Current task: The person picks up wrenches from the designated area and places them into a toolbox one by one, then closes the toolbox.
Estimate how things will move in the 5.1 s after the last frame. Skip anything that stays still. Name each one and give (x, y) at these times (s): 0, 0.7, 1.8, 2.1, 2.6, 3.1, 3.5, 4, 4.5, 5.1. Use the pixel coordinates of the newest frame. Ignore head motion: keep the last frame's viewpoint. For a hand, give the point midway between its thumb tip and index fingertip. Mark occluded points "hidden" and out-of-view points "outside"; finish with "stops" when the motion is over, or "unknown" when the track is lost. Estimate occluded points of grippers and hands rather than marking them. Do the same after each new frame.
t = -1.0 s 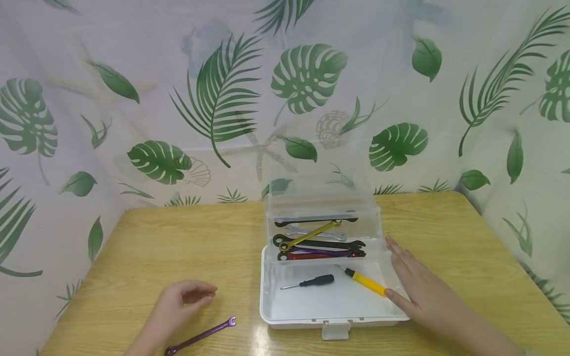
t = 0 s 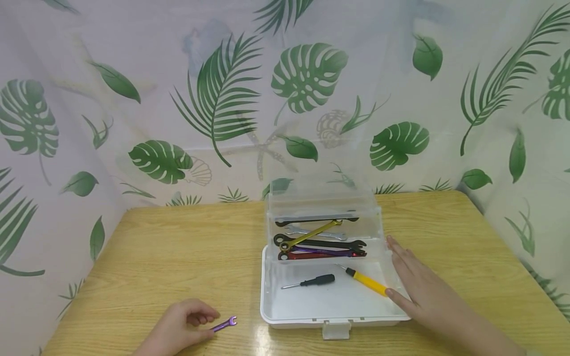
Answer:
purple wrench: (214, 329) (213, 329) (212, 314) (215, 299) (224, 274) (254, 248) (281, 234) (309, 229) (327, 237) (334, 243)
left hand: (233, 314) (231, 320) (227, 305) (231, 290) (240, 266) (264, 243) (289, 229) (316, 224) (332, 230) (337, 235)

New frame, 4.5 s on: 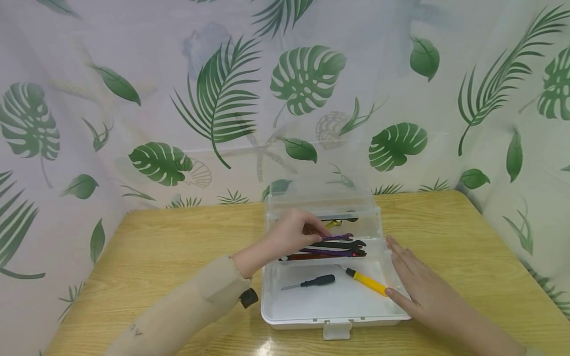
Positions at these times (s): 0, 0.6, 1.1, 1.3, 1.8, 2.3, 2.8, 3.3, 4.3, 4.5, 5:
purple wrench: (326, 238) (332, 249) (334, 234) stops
left hand: (331, 232) (336, 237) (333, 232) (329, 229) (314, 220) (295, 209) (276, 202) (271, 206) (280, 207) stops
right hand: (384, 260) (384, 261) (384, 260) (384, 260) (384, 256) (385, 240) (384, 214) (381, 206) (375, 204) stops

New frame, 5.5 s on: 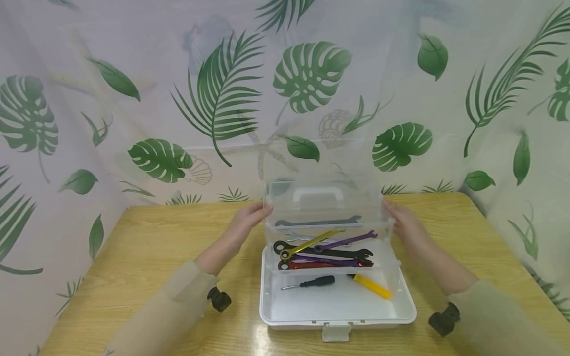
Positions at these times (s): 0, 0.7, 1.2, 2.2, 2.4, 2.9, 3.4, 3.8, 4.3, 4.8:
white toolbox with clear lid: (330, 250) (331, 248) (332, 253) (336, 269) (338, 269) (339, 272) (339, 275) stops
left hand: (281, 203) (278, 203) (276, 210) (278, 235) (279, 242) (281, 258) (282, 276) (282, 281) (281, 280) (284, 285)
right hand: (378, 200) (393, 198) (397, 203) (402, 228) (402, 236) (405, 251) (401, 270) (400, 277) (398, 278) (395, 277)

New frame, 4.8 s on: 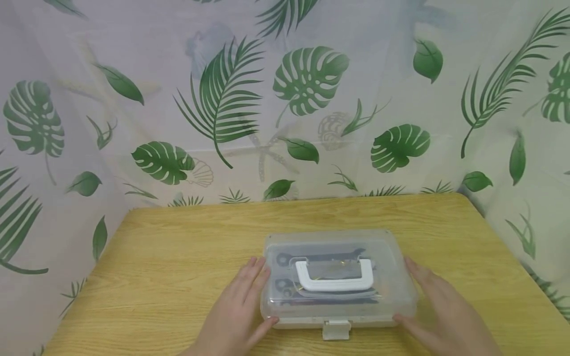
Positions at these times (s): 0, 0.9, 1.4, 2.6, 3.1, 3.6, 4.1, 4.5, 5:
left hand: (285, 284) (328, 299) (338, 302) (340, 303) (340, 303) (340, 299) stops
right hand: (394, 276) (361, 301) (357, 301) (354, 307) (356, 303) (355, 300) stops

